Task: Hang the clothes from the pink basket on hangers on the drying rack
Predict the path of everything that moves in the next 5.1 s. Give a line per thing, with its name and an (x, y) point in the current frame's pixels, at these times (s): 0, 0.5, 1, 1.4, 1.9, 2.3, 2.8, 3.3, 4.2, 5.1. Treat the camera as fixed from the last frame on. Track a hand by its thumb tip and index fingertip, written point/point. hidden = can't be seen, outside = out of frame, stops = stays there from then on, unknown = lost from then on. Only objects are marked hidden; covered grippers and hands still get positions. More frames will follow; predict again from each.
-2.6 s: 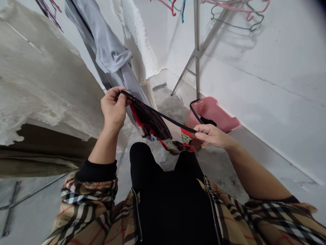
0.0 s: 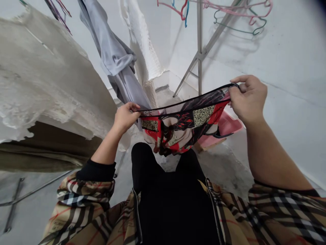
red patterned top: (181, 128) (180, 124) (176, 129) (178, 130) (180, 135) (182, 133) (185, 138) (172, 154) (162, 133) (138, 136)
red-pink hanger: (174, 8) (174, 8) (174, 8) (174, 8) (174, 8) (174, 8) (174, 8) (174, 8) (174, 8) outside
left hand: (140, 114)/(140, 110) (141, 104)/(142, 105) (149, 108)/(147, 108) (147, 112)/(149, 110) (152, 138)/(152, 133) (152, 134)/(150, 136) (167, 157)/(169, 157) (183, 128)/(187, 112) (166, 108)/(160, 119) (145, 106)/(152, 109)
right hand: (233, 90)/(229, 83) (217, 103)/(218, 100) unknown

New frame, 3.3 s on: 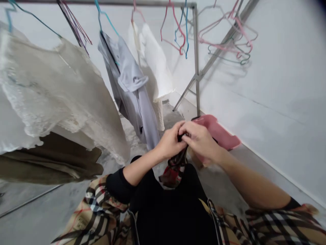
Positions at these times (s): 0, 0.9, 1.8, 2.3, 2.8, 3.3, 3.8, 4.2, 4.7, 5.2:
red patterned top: (174, 167) (171, 153) (158, 156) (160, 146) (167, 165) (159, 163) (155, 161) (152, 159) (154, 158) (194, 161)
red-pink hanger: (172, 29) (172, 29) (205, 40) (217, 160) (209, 158) (205, 136) (202, 135) (178, 132) (171, 133) (185, 125)
left hand: (185, 141)/(188, 127) (170, 123)/(164, 132) (151, 120)/(156, 123) (173, 120)/(174, 119) (184, 141)/(183, 139) (184, 130)/(185, 128) (176, 131)/(177, 127) (152, 134)/(154, 131) (147, 135)/(149, 133) (153, 133)/(152, 126)
right hand: (185, 136)/(180, 136) (195, 97)/(190, 90) (204, 83)/(202, 82) (226, 160)/(214, 162) (217, 151)/(208, 160) (226, 141)/(224, 136) (186, 152)/(184, 159) (204, 147)/(201, 147) (217, 147)/(213, 145) (247, 135)/(242, 143)

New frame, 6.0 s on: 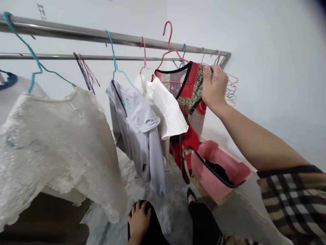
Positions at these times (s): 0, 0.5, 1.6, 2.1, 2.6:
red patterned top: (186, 112) (184, 109) (140, 143) stops
red-pink hanger: (170, 61) (166, 66) hidden hidden hidden
black top with white lace collar: (218, 171) (218, 171) (218, 171) (215, 170) (234, 137)
right hand: (208, 63)/(203, 77) (187, 68)/(189, 81) (207, 171)/(208, 170) (207, 158)/(206, 160) (251, 125)/(246, 120)

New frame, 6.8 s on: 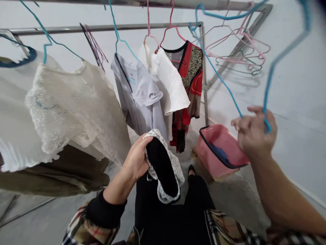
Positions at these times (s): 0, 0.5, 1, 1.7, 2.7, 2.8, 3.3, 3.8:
black top with white lace collar: (164, 167) (163, 159) (172, 162) (176, 170) (169, 175) (169, 176) (174, 186) (174, 186)
blue hanger: (250, 58) (249, 164) (208, 167) (216, 151) (205, 150) (198, 149) (180, 149) (175, 145)
left hand: (155, 138)/(154, 137) (159, 129)/(157, 129) (183, 140)/(180, 138) (189, 154)/(190, 144) (182, 156)/(183, 150) (178, 156)/(177, 149) (165, 157)/(164, 150) (160, 156)/(159, 150)
right hand: (260, 116)/(249, 111) (315, 222)/(288, 211) (246, 198)/(232, 192) (259, 181)/(244, 177) (192, 179)/(191, 174) (198, 174)/(196, 170) (223, 163)/(223, 160) (223, 175)/(217, 166)

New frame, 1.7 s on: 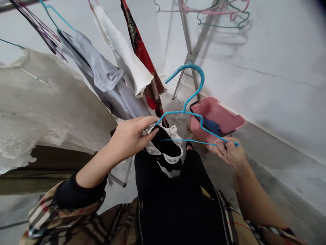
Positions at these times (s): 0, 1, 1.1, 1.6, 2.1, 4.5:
black top with white lace collar: (166, 148) (161, 154) (161, 155) (167, 162) (166, 162) (188, 61)
blue hanger: (187, 124) (177, 125) (170, 126) (159, 129) (151, 126) hidden
left hand: (158, 132)/(159, 122) (154, 136)/(155, 129) (150, 136)/(150, 130) (142, 140)/(141, 133) (140, 140)/(139, 135) (146, 153)/(146, 150)
right hand: (228, 143)/(217, 143) (179, 154)/(178, 149) (183, 148)/(182, 145) (203, 134)/(204, 131) (198, 144)/(194, 137) unknown

